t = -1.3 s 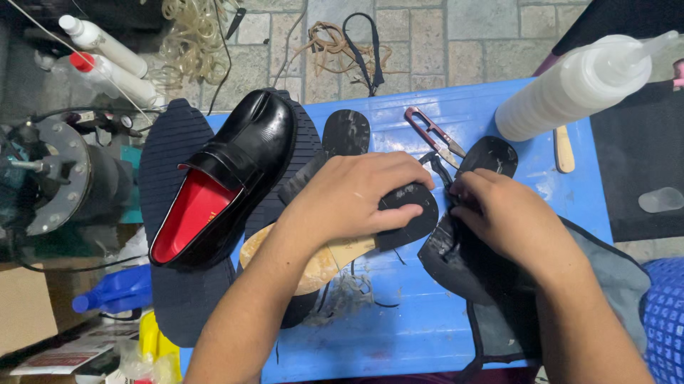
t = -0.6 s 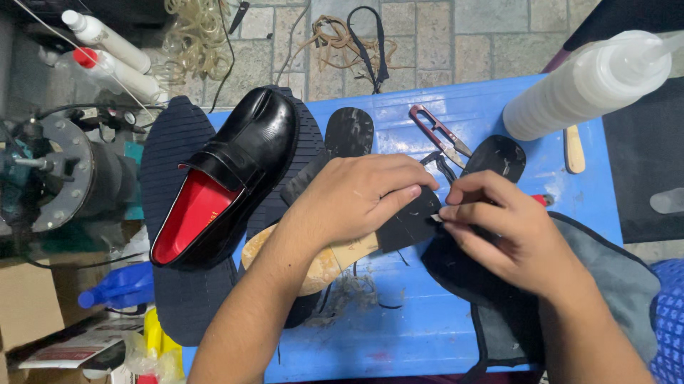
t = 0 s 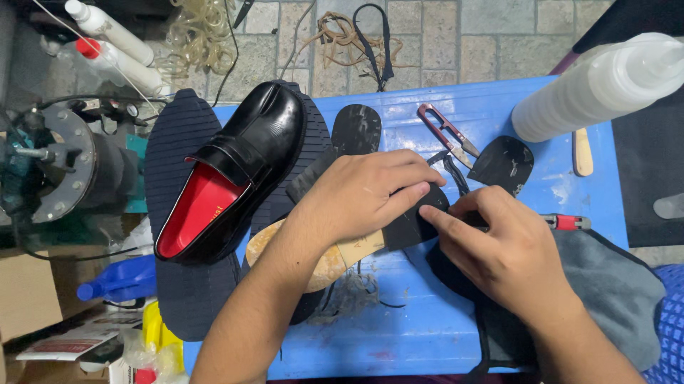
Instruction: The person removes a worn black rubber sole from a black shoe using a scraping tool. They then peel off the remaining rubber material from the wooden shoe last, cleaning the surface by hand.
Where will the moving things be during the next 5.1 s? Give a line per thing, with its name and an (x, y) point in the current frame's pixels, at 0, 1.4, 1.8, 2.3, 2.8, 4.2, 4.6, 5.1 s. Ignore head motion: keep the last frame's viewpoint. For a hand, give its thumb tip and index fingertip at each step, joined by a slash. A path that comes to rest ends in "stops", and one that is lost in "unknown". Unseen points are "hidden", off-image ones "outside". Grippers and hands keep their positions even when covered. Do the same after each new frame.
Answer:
black loafer with tan sole and black heel: (347, 245) (351, 248) (339, 238) (351, 242) (369, 220) (367, 131) stops
red and silver utility knife: (524, 221) (530, 206) (505, 199) (500, 210) hidden (490, 214) stops
left hand: (426, 190)/(438, 180) (433, 211)/(438, 187) (457, 215)/(447, 185) (396, 260)/(414, 169) (421, 279)/(482, 232) (409, 238)/(402, 171) stops
right hand: (445, 239)/(425, 211) (475, 209)/(468, 181) (476, 195)/(477, 177) (461, 204)/(463, 188) (511, 213)/(511, 196) (437, 240)/(423, 219) (437, 242)/(424, 223) (441, 225)/(432, 212)

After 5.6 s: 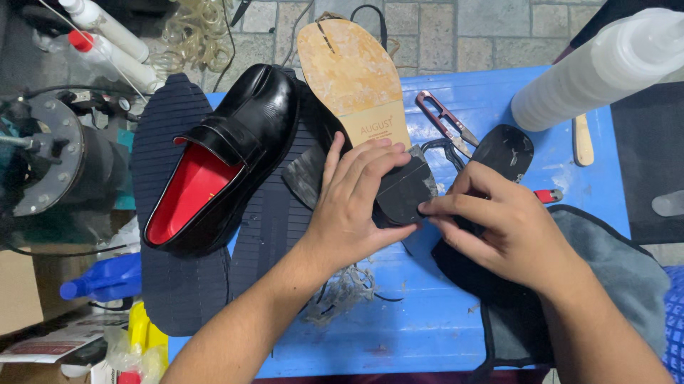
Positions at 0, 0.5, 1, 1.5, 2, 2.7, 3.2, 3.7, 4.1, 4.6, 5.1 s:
black loafer with tan sole and black heel: (369, 119) (368, 120) (364, 120) (363, 120) (362, 120) (363, 121) (362, 121) (359, 122) (360, 121) (357, 121) (339, 132)
red and silver utility knife: (496, 203) (492, 199) (503, 198) (506, 201) (498, 201) (495, 208) (512, 195) (488, 201) (483, 199) (485, 212) (493, 212)
left hand: (414, 228)/(403, 160) (415, 229)/(402, 159) (420, 231)/(394, 161) (420, 230)/(394, 165) (420, 228)/(392, 162) (421, 229)/(395, 165) (422, 226)/(396, 164) (419, 225)/(389, 161) (419, 225)/(391, 160) (417, 228)/(397, 168) (398, 216)/(400, 192)
right hand: (442, 232)/(428, 208) (443, 223)/(433, 203) (452, 216)/(448, 200) (448, 218)/(436, 197) (442, 214)/(437, 196) (454, 213)/(448, 190) (445, 216)/(434, 193) (440, 209)/(432, 193) (446, 195)/(436, 180) (434, 232)/(436, 198) (382, 235)/(401, 151)

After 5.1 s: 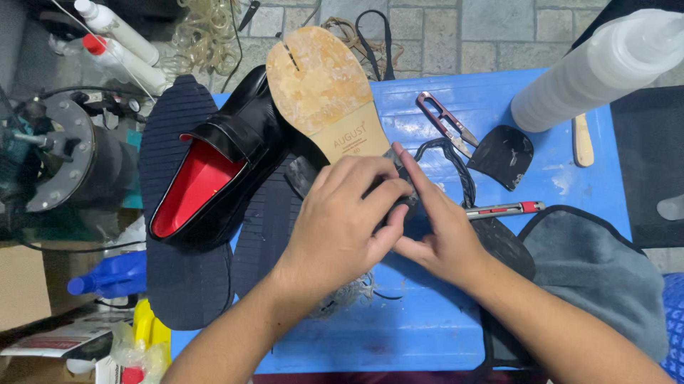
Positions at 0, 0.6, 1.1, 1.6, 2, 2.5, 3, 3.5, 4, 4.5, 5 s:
black loafer with tan sole and black heel: (345, 131) (337, 143) (340, 143) (340, 142) (342, 141) (341, 136) (346, 131) stops
left hand: (402, 216)/(404, 191) (398, 230)/(399, 208) (406, 217)/(412, 192) (410, 222)/(413, 194) (410, 220)/(417, 200) (407, 199)/(409, 185) (398, 189)/(397, 181) (398, 213)/(410, 189) (402, 213)/(409, 198) (393, 194)/(388, 180) (413, 242)/(378, 159)
right hand: (385, 235)/(406, 151) (390, 238)/(400, 179) (388, 238)/(417, 200) (391, 241)/(419, 199) (392, 239)/(421, 197) (394, 238)/(419, 191) (391, 237)/(423, 194) (389, 235)/(423, 195) (391, 239)/(421, 195) (390, 237)/(420, 189) (394, 236)/(419, 185)

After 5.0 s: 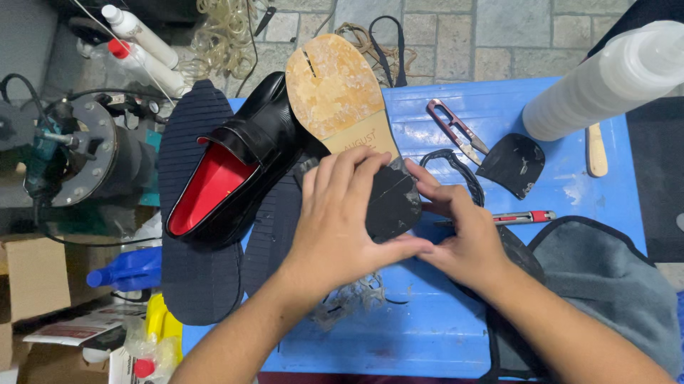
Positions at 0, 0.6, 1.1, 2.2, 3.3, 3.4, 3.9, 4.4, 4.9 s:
black loafer with tan sole and black heel: (354, 134) (355, 145) (372, 149) (374, 147) (372, 146) (371, 147) (364, 147) (349, 148) (351, 149)
red and silver utility knife: (502, 219) (469, 216) (466, 221) (458, 217) (460, 214) (462, 212) (481, 228) stops
left hand: (415, 246)/(381, 163) (395, 252)/(387, 178) (409, 258)/(406, 183) (415, 255)/(409, 179) (414, 253)/(404, 177) (416, 256)/(404, 176) (391, 214)/(391, 184) (377, 218)/(382, 204) (390, 218)/(389, 202)
right hand: (397, 240)/(423, 190) (466, 233)/(460, 208) (443, 228)/(437, 205) (436, 224)/(428, 199) (436, 217)/(428, 196) (443, 216)/(442, 189) (397, 262)/(405, 186) (377, 268)/(386, 193) (378, 261)/(393, 191)

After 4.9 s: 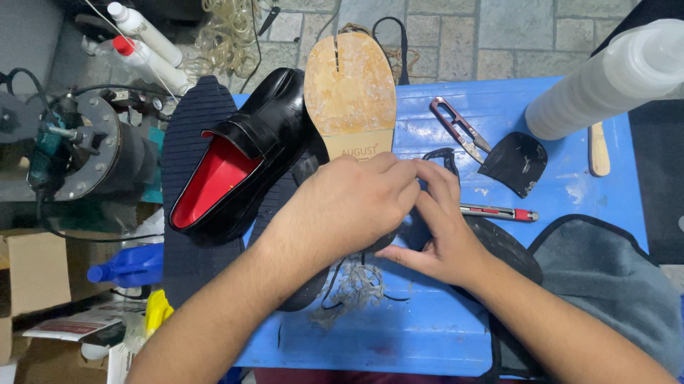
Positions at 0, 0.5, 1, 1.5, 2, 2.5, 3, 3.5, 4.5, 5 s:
black loafer with tan sole and black heel: (355, 142) (354, 140) (355, 140) (359, 138) (359, 140) (358, 141) (357, 140) (360, 140) (392, 150) (401, 154)
left hand: (392, 210)/(391, 195) (395, 198)/(394, 176) (397, 196)/(389, 178) (390, 168)/(382, 159) (389, 182)/(390, 171) (393, 189)/(384, 179) (388, 179)/(379, 168) (383, 167)/(377, 160) (358, 231)/(355, 174) (375, 234)/(373, 175)
right hand: (380, 255)/(395, 185) (381, 254)/(394, 185) (406, 207)/(403, 185) (403, 193)/(408, 183) (411, 184)/(415, 180) (413, 181)/(413, 175) (400, 190)/(399, 178) (403, 178)/(403, 173) (445, 172)/(449, 165) (401, 218)/(403, 200)

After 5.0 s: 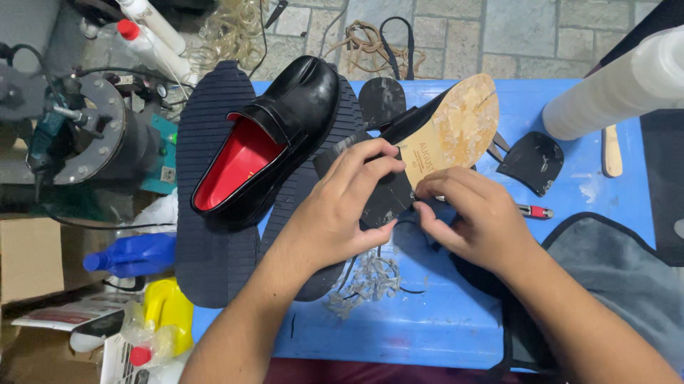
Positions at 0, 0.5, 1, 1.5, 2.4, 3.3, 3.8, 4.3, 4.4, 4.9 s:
black loafer with tan sole and black heel: (425, 147) (422, 147) (424, 147) (425, 146) (426, 145) (426, 139) (423, 132) stops
left hand: (395, 227)/(399, 166) (392, 228)/(401, 166) (392, 226)/(400, 169) (395, 225)/(402, 167) (395, 226)/(401, 168) (418, 202)/(416, 183) (417, 186)/(416, 172) (420, 183)/(417, 178) (420, 182)/(417, 177) (411, 186)/(415, 165)
right hand: (419, 211)/(423, 193) (416, 218)/(420, 196) (433, 196)/(440, 187) (420, 211)/(423, 194) (429, 204)/(434, 189) (426, 195)/(433, 183) (431, 187)/(433, 176) (420, 188)/(424, 177) (420, 189)/(425, 179) (435, 175)/(432, 176)

